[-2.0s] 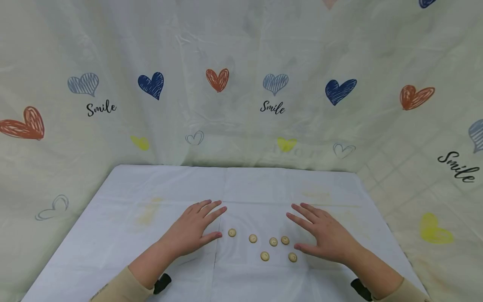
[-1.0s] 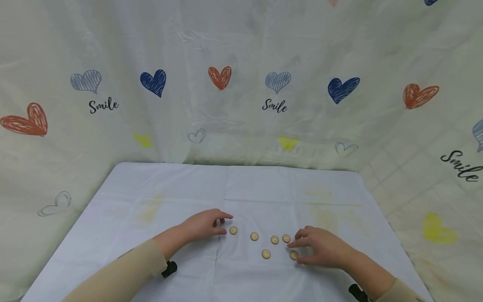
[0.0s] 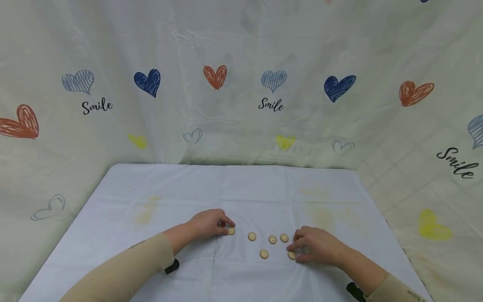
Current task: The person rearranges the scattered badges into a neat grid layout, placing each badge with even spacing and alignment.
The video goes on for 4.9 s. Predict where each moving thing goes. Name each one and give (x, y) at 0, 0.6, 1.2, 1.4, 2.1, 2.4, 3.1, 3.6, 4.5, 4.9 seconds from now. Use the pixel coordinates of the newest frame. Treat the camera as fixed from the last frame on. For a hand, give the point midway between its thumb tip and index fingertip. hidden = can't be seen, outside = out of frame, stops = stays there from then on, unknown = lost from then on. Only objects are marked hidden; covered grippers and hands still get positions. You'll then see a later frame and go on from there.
round gold badge: (291, 255) (292, 255) (289, 241) (284, 231) (257, 205) (248, 203) stops
right hand: (299, 258) (299, 258) (297, 244) (292, 234) (263, 207) (254, 205) (252, 207) (259, 204) (291, 225) (291, 236)

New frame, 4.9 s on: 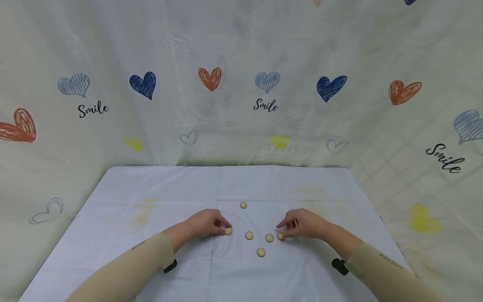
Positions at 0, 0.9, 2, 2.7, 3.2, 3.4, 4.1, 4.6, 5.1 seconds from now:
round gold badge: (281, 237) (280, 236) (269, 210) (262, 205) stops
right hand: (287, 234) (288, 239) (276, 212) (268, 206) (270, 204) (273, 206) (277, 233) (275, 240) (276, 239)

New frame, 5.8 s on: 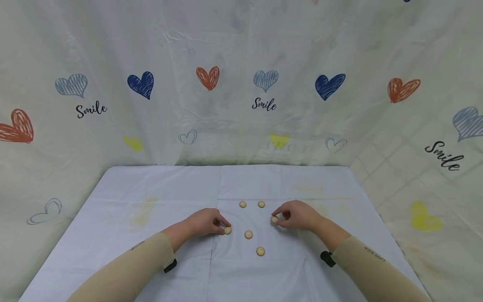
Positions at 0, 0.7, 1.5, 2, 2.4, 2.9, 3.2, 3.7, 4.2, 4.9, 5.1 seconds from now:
round gold badge: (274, 220) (282, 205) stops
round gold badge: (260, 251) (260, 251) (260, 251) (260, 251) (260, 251) (260, 252) (259, 249) (265, 237) (282, 218) stops
right hand: (282, 221) (289, 208) (288, 210) (275, 234) (269, 249) (267, 254) (266, 252) (272, 239) (290, 220) stops

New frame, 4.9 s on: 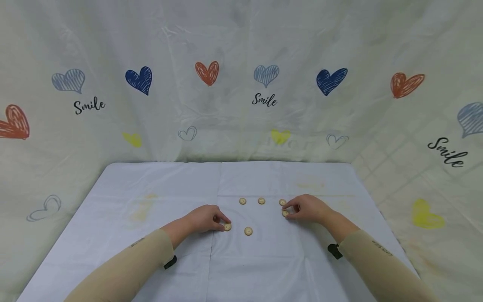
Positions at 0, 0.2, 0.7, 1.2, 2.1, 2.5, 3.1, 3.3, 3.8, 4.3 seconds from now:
round gold badge: (248, 231) (248, 231) (248, 231) (248, 231) (251, 225) (256, 218) (265, 209) stops
right hand: (292, 215) (290, 215) (266, 226) (254, 232) (256, 228) (263, 220) (271, 212) (269, 213) (269, 213) (273, 208)

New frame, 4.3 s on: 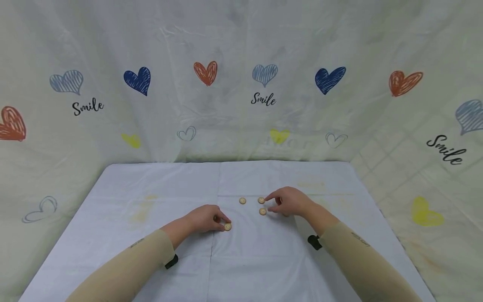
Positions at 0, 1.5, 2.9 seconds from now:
round gold badge: (227, 226) (227, 227) (241, 212)
left hand: (233, 228) (233, 229) (248, 213)
right hand: (273, 208) (291, 215) (292, 215)

